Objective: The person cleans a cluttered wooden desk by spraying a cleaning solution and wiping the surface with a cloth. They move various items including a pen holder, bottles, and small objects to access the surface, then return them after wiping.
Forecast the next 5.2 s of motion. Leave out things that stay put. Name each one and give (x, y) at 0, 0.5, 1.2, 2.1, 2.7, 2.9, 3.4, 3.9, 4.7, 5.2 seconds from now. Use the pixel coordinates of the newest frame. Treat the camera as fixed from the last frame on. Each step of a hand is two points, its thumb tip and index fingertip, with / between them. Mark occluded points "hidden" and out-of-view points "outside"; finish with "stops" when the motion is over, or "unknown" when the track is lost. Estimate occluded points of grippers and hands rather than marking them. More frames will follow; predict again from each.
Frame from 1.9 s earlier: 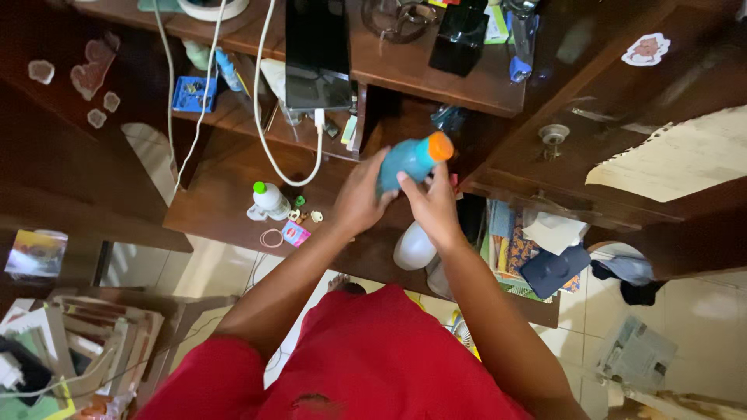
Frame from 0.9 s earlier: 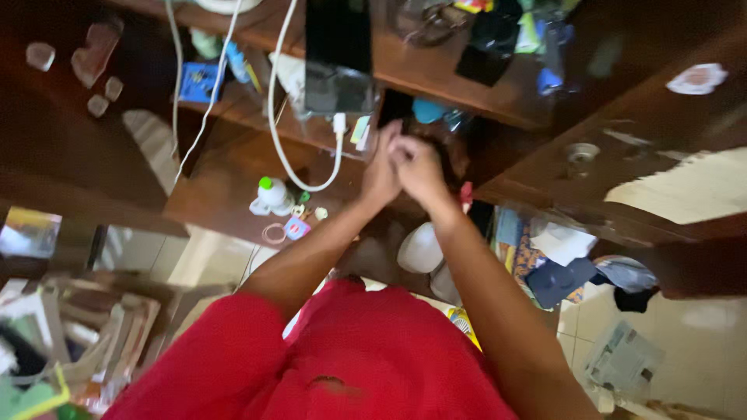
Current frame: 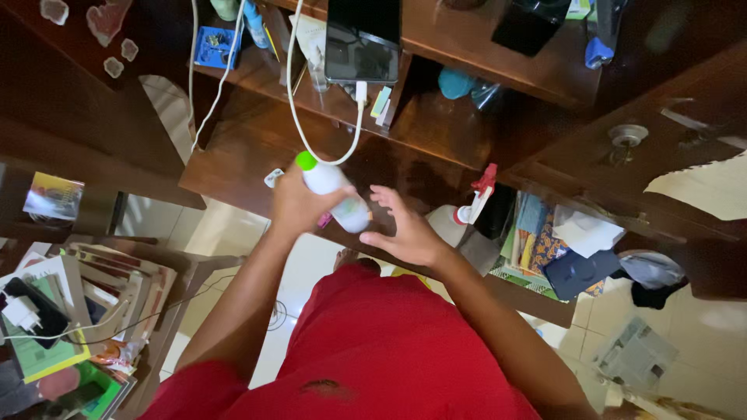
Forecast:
white bottle with green cap: (334, 192) (436, 226) (438, 235) (444, 146) (498, 111) (487, 110) stops
light blue card: (532, 213) (532, 213) (532, 213) (532, 213) (532, 213) (532, 213) (532, 213) (532, 213) (456, 243) (443, 124)
left hand: (350, 189)/(326, 168) (435, 203)/(451, 183) (437, 206)/(450, 195) (445, 176)/(433, 128) (474, 117)/(483, 105) (486, 113)/(491, 89) (357, 203)/(361, 197) (462, 273)/(465, 274) (443, 266)/(455, 242) (427, 133)/(440, 119)
right hand: (365, 236)/(373, 194) (444, 254)/(410, 233) (451, 254)/(408, 239) (424, 186)/(462, 142) (471, 113)/(472, 106) (462, 115)/(473, 117) (406, 229)/(409, 226) (497, 228)/(517, 204) (466, 254)/(461, 242) (425, 177)/(443, 145)

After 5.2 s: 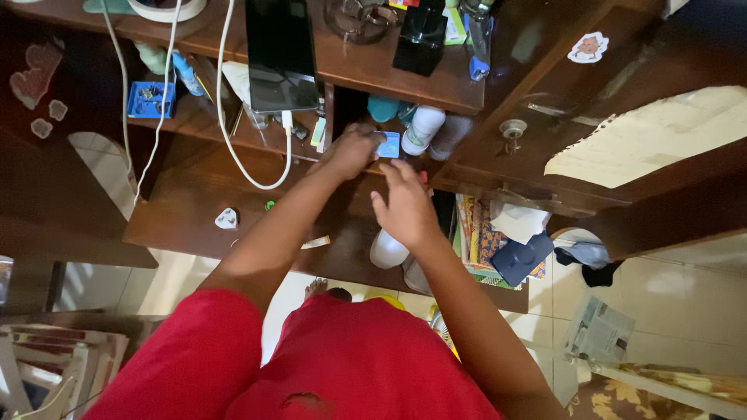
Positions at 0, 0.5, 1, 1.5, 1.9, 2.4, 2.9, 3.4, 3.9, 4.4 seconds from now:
white plug adapter: (226, 218) (226, 218) (230, 221) (340, 230) (406, 157) stops
pink rubber band: (247, 248) (247, 248) (247, 248) (247, 248) (247, 248) (247, 248) (245, 251) (312, 242) (354, 162) (350, 144)
left hand: (375, 154)/(384, 140) (353, 187)/(355, 180) (246, 234)/(230, 209) (351, 242)/(347, 216) (405, 153)/(405, 143) (332, 214)/(336, 203) (238, 245)/(233, 241) (306, 237)/(307, 232) (338, 158)/(341, 150) (283, 185)/(287, 171)
right hand: (375, 193)/(384, 162) (350, 212)/(357, 211) (312, 268)/(320, 266) (353, 237)/(350, 218) (395, 160)/(384, 156) (338, 235)/(334, 224) (322, 279)/(321, 276) (330, 253)/(331, 219) (371, 165)/(365, 163) (344, 171)/(339, 173)

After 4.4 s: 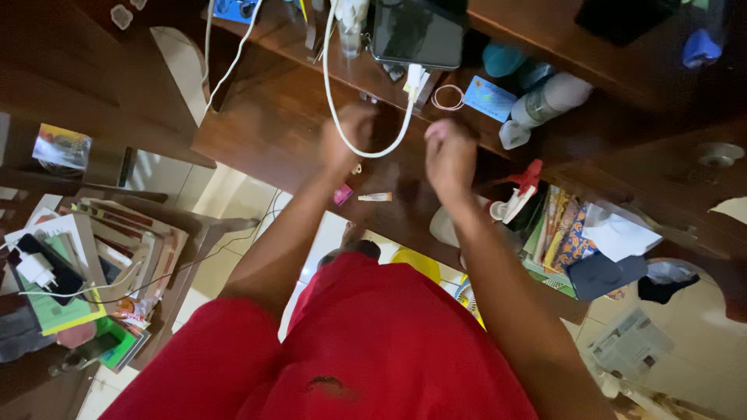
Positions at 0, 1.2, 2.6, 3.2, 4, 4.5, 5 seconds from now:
green and cream trinket bunch: hidden (337, 145) hidden hidden hidden hidden (483, 103)
small cream trinket: (356, 169) (356, 169) (525, 133) (479, 123) (470, 117) (481, 124) (487, 123)
white spray bottle with red trigger: (496, 211) (496, 211) (476, 227) (392, 146) (353, 122) stops
left hand: (360, 128)/(369, 113) (336, 138)/(339, 132) (495, 245)/(504, 206) (402, 141)/(400, 129) (387, 174)/(387, 155) (479, 114)/(495, 102) (476, 124)/(499, 89)
right hand: (437, 132)/(430, 133) (388, 197)/(392, 201) (533, 140)/(536, 127) (493, 123)/(494, 115) (469, 144)/(477, 116) (480, 149)/(488, 130) (481, 150)/(488, 132)

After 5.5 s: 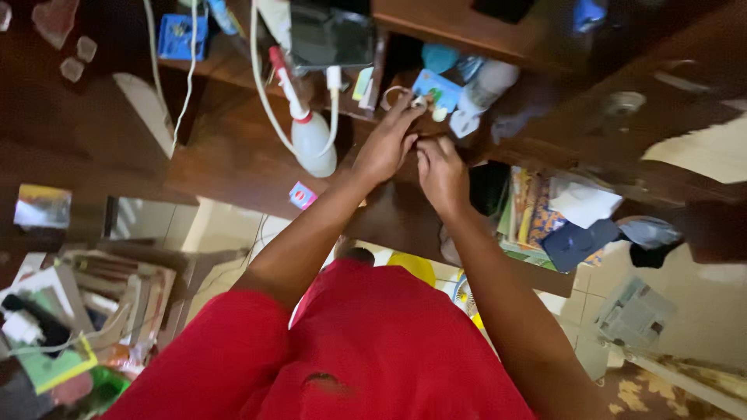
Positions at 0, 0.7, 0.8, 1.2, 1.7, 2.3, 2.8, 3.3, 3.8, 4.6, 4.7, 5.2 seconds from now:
pink and blue sachet: (302, 196) (301, 207) (304, 206) (368, 182) hidden hidden (416, 63) (416, 63) (416, 63) hidden hidden hidden
small white and orange ointment tube: (351, 212) (343, 218) (349, 220) (407, 205) (450, 193) (454, 179) (431, 145) (435, 128) (423, 121) stops
black smartphone: (331, 33) (331, 33) (331, 33) (331, 33) (331, 33) (331, 33) (331, 33) (331, 33) (331, 33) outside outside outside
thick white charging cable: (280, 134) (280, 134) (280, 134) (280, 134) (280, 134) (280, 134) (280, 134) (280, 134) (280, 134) (321, 117) (324, 96) (352, 21)
left hand: (411, 138)/(419, 109) (309, 206)/(290, 190) (310, 200)/(301, 191) (367, 175)/(368, 163) (422, 58)/(421, 56) (425, 55)/(423, 40) (423, 139)/(425, 131) (422, 131)/(415, 119) (332, 197)/(326, 182) (335, 125)/(354, 123) (342, 104)/(359, 101) (372, 24)/(385, 22)
right hand: (423, 157)/(423, 148) (358, 214)/(359, 212) (367, 216)/(365, 214) (412, 217)/(414, 214) (452, 210)/(451, 206) (456, 197)/(454, 191) (441, 155)/(439, 148) (430, 183)/(431, 182) (426, 147)/(421, 136) outside outside (361, 33)/outside

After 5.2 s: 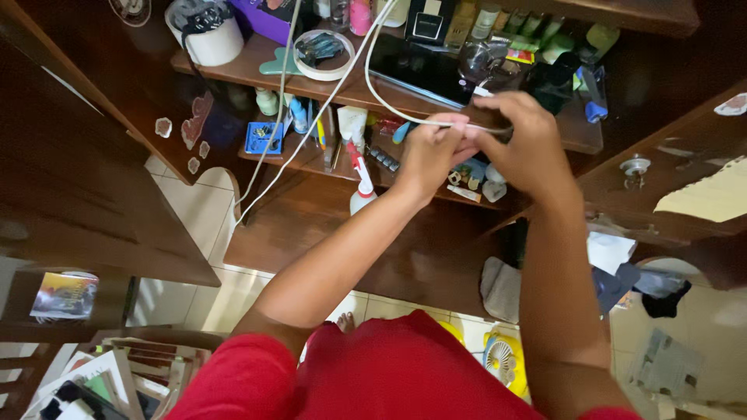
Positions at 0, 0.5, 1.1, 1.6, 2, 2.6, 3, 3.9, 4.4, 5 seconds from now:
white spray bottle with red trigger: (363, 199) (363, 199) (369, 211) (338, 220) (314, 216) (316, 209) stops
thick white charging cable: (444, 124) (443, 118) (450, 161) stops
small clear bottle with white cap: hidden hidden hidden (349, 151) (375, 217) (415, 230) (424, 228) hidden hidden (444, 235)
large white cosmetic tube: (353, 123) (353, 123) (353, 123) (353, 123) (353, 123) (353, 123) (353, 123) (383, 205) (467, 251) (464, 246)
left hand: (459, 124)/(464, 122) (455, 138)/(437, 113) (368, 222)/(350, 198) (334, 209)/(326, 199) (308, 201)/(300, 185) (311, 223)/(293, 201) (366, 163)/(373, 134) (384, 223)/(386, 217) (440, 251)/(444, 230) (447, 245)/(449, 227)
right hand: (470, 134)/(481, 103) (481, 118)/(481, 113) (400, 201)/(401, 199) (342, 156)/(351, 139) (369, 224)/(377, 207) (408, 235)/(416, 228) (415, 231)/(422, 218) (387, 227)/(388, 216) (458, 256)/(466, 251) (457, 256)/(464, 253)

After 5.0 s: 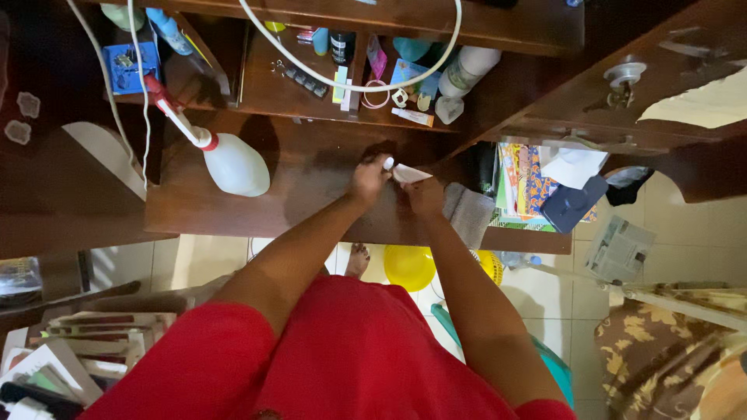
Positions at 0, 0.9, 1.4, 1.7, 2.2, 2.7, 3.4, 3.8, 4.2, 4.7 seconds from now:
blue tube with yellow cap: (321, 41) (275, 71) (239, 96) (300, 166) (393, 196) (386, 192) stops
black bottle with white lettering: (342, 47) (333, 74) (326, 95) (395, 182) (408, 200) (401, 197) hidden hidden hidden hidden
black light-up keycap keychain: (306, 81) (306, 81) (306, 81) (306, 81) (306, 81) (306, 81) (288, 117) (287, 148) (328, 169) (394, 218)
left hand: (389, 176)/(389, 157) (300, 35)/(299, 39) (197, 97)/(198, 87) (278, 169)/(279, 159) (385, 197)/(389, 189) (333, 171)/(341, 161) (247, 134)/(235, 106) (236, 168)/(220, 147) (296, 190)/(294, 161) (388, 234)/(394, 203)
right hand: (401, 187)/(410, 183) (294, 26)/(301, 20) (299, 94)/(306, 66) (397, 193)/(405, 169) (401, 207)/(412, 194) (401, 207)/(405, 194) (278, 135)/(281, 95) (270, 164)/(269, 132) (315, 187)/(311, 161) (402, 236)/(409, 220)

